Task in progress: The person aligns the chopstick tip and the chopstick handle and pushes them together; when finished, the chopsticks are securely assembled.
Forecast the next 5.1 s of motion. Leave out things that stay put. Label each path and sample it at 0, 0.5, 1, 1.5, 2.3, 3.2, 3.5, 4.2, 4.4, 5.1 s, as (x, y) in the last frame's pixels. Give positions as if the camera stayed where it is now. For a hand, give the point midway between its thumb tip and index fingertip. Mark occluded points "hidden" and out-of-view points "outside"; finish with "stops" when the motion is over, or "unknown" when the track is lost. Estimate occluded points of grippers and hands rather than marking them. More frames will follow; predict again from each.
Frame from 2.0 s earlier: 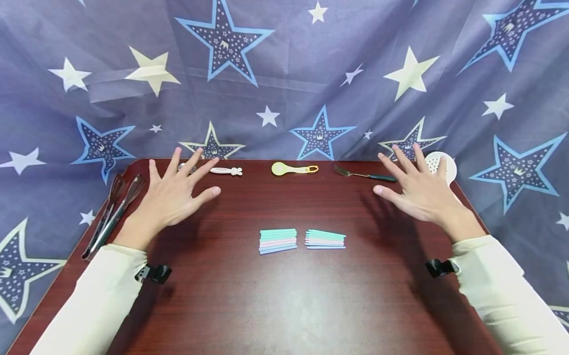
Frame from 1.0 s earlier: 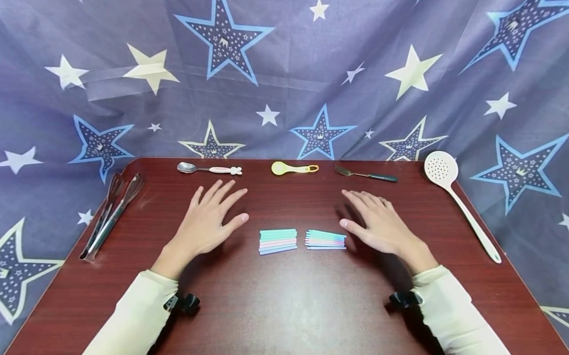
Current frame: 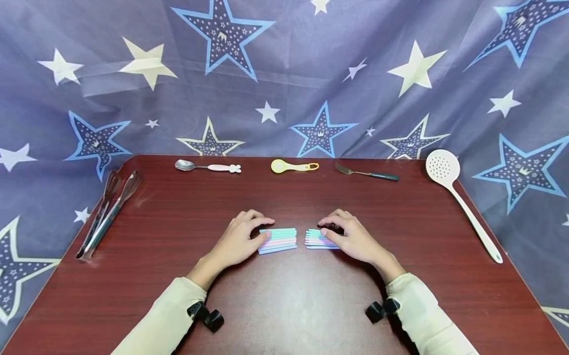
teal chopstick handle: (277, 230) (277, 230) (276, 231) (275, 230) (278, 212) (281, 215) (281, 216) stops
teal chopstick tip: (319, 231) (323, 231) (325, 232) (326, 231) (329, 213) (320, 215) stops
left hand: (266, 228) (267, 230) (267, 230) (267, 230) (270, 213) (273, 214) (274, 216) (276, 220) stops
right hand: (314, 228) (314, 232) (316, 232) (317, 230) (317, 213) (309, 216) stops

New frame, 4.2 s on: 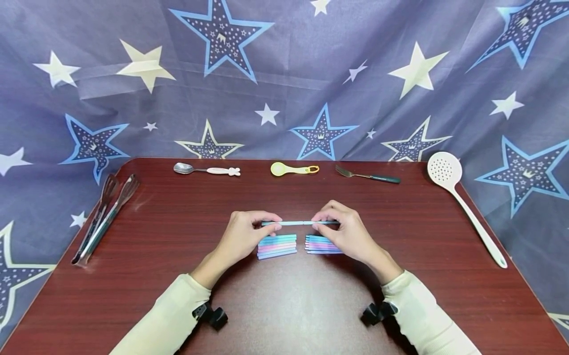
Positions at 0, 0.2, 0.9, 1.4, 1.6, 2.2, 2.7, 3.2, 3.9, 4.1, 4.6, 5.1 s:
teal chopstick handle: (282, 223) (282, 223) (282, 223) (251, 211) (231, 202) (214, 193) stops
teal chopstick tip: (320, 223) (320, 223) (319, 222) (290, 212) (269, 198) (247, 185) stops
left hand: (276, 224) (277, 223) (277, 223) (245, 210) (226, 202) (207, 191) (208, 190) (208, 187) (249, 210) (261, 222) (272, 235) (272, 237)
right hand: (306, 223) (306, 224) (306, 223) (321, 219) (322, 224) (317, 237) stops

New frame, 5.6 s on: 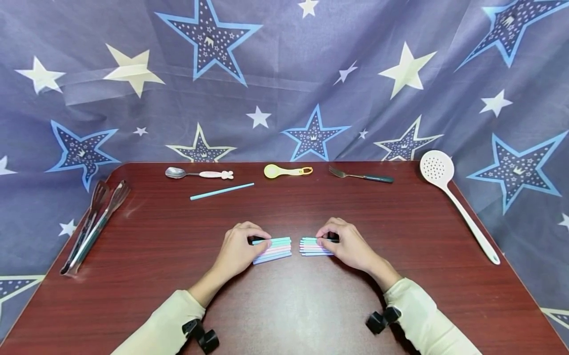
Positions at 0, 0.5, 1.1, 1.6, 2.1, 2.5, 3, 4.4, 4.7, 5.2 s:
teal chopstick handle: (271, 240) (271, 239) (268, 231) (268, 218) (269, 220) (271, 221) (271, 223) stops
teal chopstick tip: (319, 239) (320, 239) (322, 230) (317, 217) (314, 217) (311, 220) (311, 221) (311, 223) stops
left hand: (265, 241) (265, 239) (264, 231) (263, 218) (263, 219) (265, 221) (266, 223) (270, 228) stops
right hand: (311, 239) (312, 238) (312, 229) (307, 217) (305, 218) (302, 220) (302, 222) (299, 225) stops

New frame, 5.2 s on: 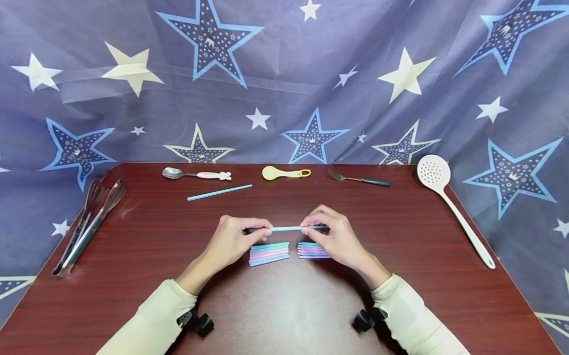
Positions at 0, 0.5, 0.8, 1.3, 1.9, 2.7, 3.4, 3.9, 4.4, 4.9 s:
teal chopstick handle: (269, 229) (239, 214) (220, 205) (207, 200) stops
teal chopstick tip: (308, 228) (278, 211) (257, 198) (240, 192) stops
left hand: (267, 230) (235, 213) (216, 203) (201, 199) (201, 201) (207, 199) (262, 236) (264, 246) (264, 245) (261, 236)
right hand: (296, 229) (312, 225) (311, 237) (310, 245) (310, 245) (310, 245) (310, 245) (310, 245) (310, 245) (312, 240)

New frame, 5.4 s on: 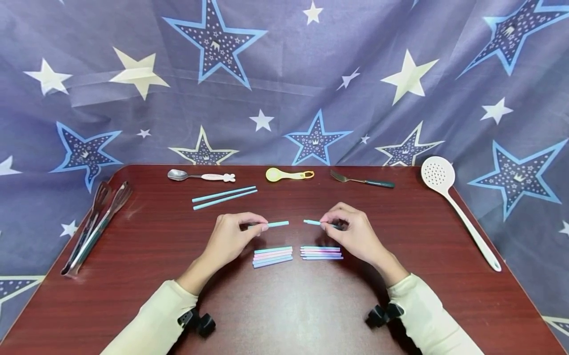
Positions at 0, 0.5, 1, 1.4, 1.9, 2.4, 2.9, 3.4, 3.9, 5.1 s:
right hand: (315, 224) (311, 217) (307, 220) (306, 221) (305, 222) (304, 224) stops

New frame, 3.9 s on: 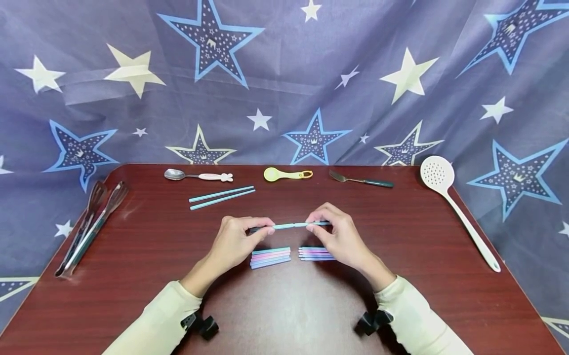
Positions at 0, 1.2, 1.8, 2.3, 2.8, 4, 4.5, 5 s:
teal chopstick handle: (274, 227) (274, 230) (275, 228) (275, 229) (273, 230) (216, 212) (210, 211) (210, 211)
teal chopstick tip: (313, 224) (312, 226) (313, 225) (312, 225) (311, 226) (249, 203) (242, 201) (241, 200)
left hand: (269, 228) (270, 230) (273, 229) (274, 230) (272, 232) (215, 210) (208, 210) (207, 209)
right hand: (301, 225) (298, 227) (301, 226) (300, 226) (298, 229) (310, 245) stops

